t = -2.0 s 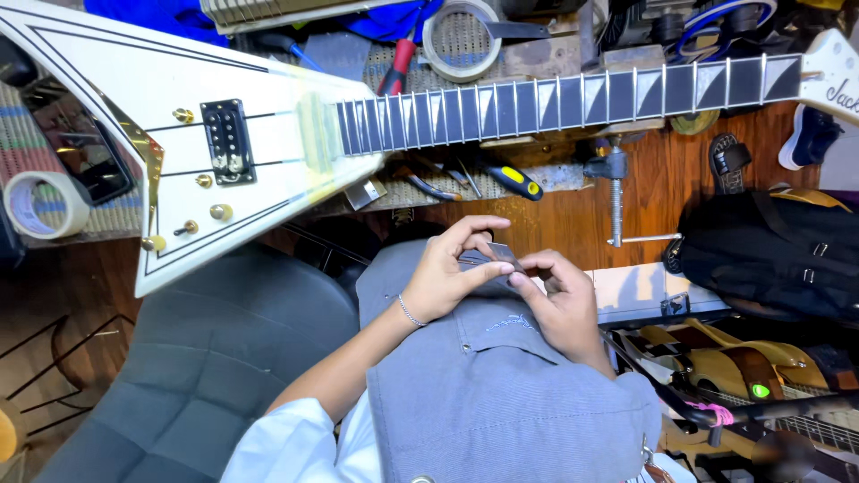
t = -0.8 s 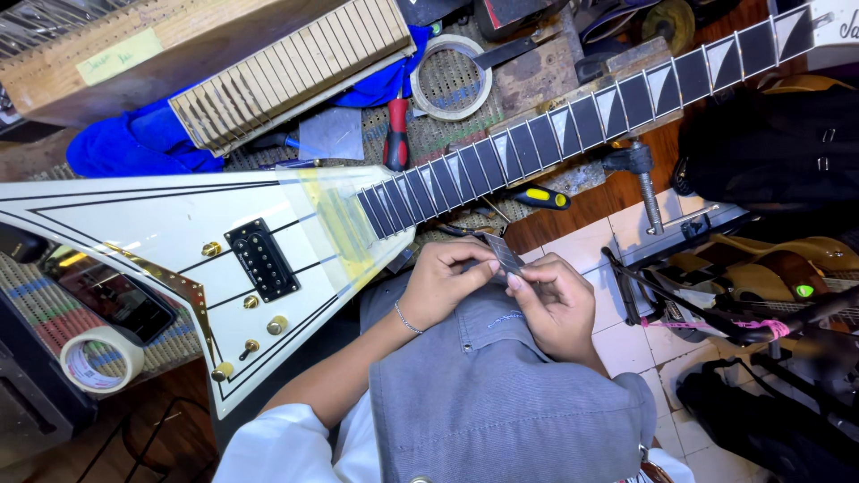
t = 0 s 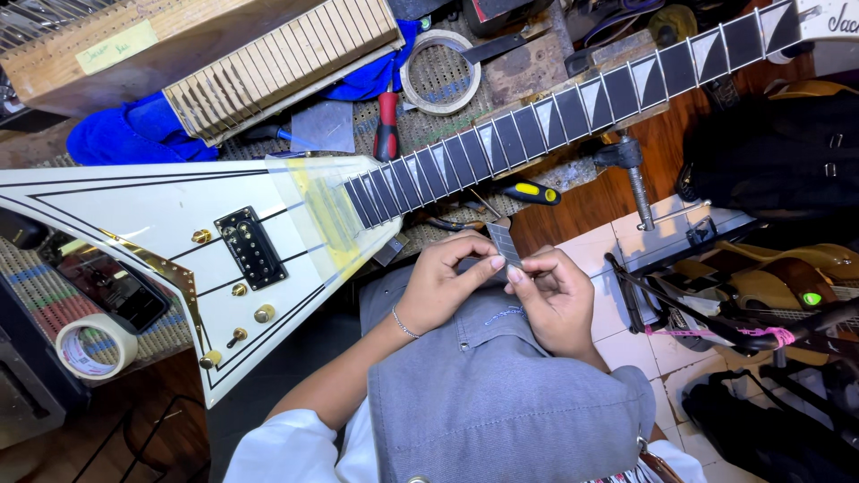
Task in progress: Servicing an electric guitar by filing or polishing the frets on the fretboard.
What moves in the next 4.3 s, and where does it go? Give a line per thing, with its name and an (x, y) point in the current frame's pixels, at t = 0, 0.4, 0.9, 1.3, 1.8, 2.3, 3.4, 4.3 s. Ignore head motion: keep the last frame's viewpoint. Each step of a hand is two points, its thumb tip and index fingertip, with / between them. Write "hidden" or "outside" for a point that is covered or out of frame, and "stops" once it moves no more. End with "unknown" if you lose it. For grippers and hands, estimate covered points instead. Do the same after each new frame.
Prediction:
small flat metal blade: (505, 246) (475, 244) (492, 169) (490, 170) stops
left hand: (501, 260)/(503, 262) (452, 239)/(456, 243) (486, 157)/(486, 153) (483, 156)/(486, 154) (483, 156)/(486, 154) (481, 150)/(484, 160) stops
right hand: (517, 272)/(521, 268) (497, 249)/(500, 249) (503, 192)/(506, 183) (496, 191)/(499, 184) (496, 191)/(500, 184) (494, 194)/(496, 189) (498, 192)/(503, 187) (491, 188)/(496, 186)

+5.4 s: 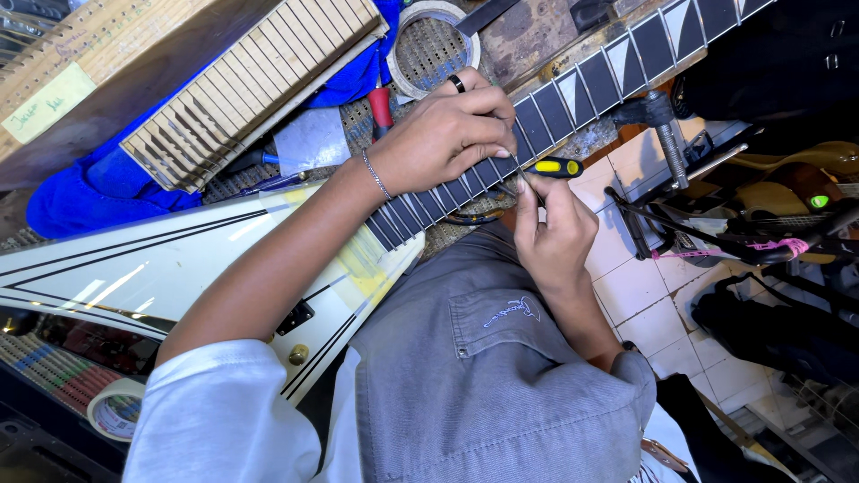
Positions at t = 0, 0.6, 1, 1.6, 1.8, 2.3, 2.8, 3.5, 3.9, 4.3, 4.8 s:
small flat metal blade: (517, 164) (516, 165) (516, 164) (515, 164) (516, 164) (517, 167) (517, 170) (523, 172) (580, 181) (579, 207) (503, 261)
left hand: (511, 151)/(510, 156) (512, 153)/(508, 159) (511, 154)/(507, 159) (510, 148)/(508, 157) (510, 152)/(506, 159) (511, 153)/(508, 159) (512, 157)/(509, 162) (511, 160)/(518, 157) (500, 102)/(519, 92) (503, 134)/(507, 124) (508, 271)/(498, 272)
right hand: (524, 186)/(528, 179) (522, 188)/(528, 182) (522, 189)/(527, 184) (522, 187)/(526, 185) (523, 186)/(528, 183) (523, 189)/(528, 186) (525, 193)/(530, 187) (534, 194)/(534, 193) (577, 199)/(577, 202) (574, 226)/(575, 228) (519, 272)/(517, 269)

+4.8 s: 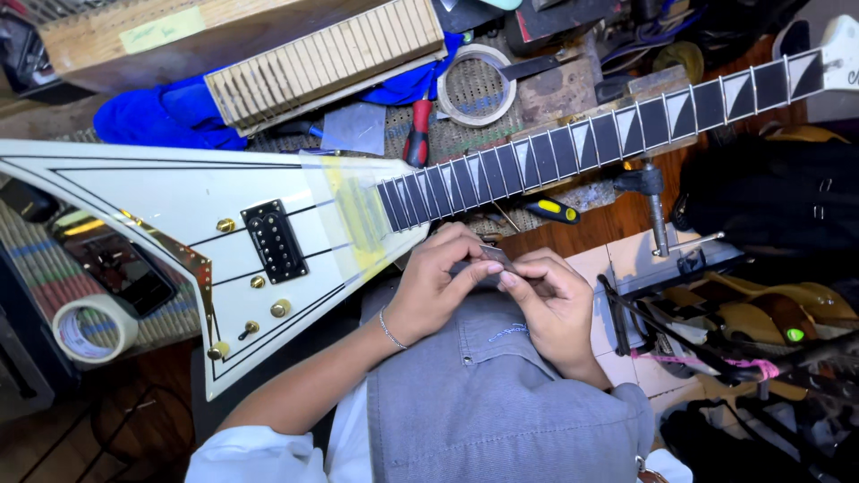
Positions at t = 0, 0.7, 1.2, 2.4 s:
small flat metal blade: (495, 259) (501, 279) (475, 287) (578, 103)
left hand: (498, 265)/(488, 268) (455, 276)/(459, 277) (473, 300)/(471, 268) (390, 275)/(409, 291)
right hand: (507, 273)/(505, 272) (503, 293)/(506, 289) (484, 302)/(487, 299) (594, 121)/(593, 113)

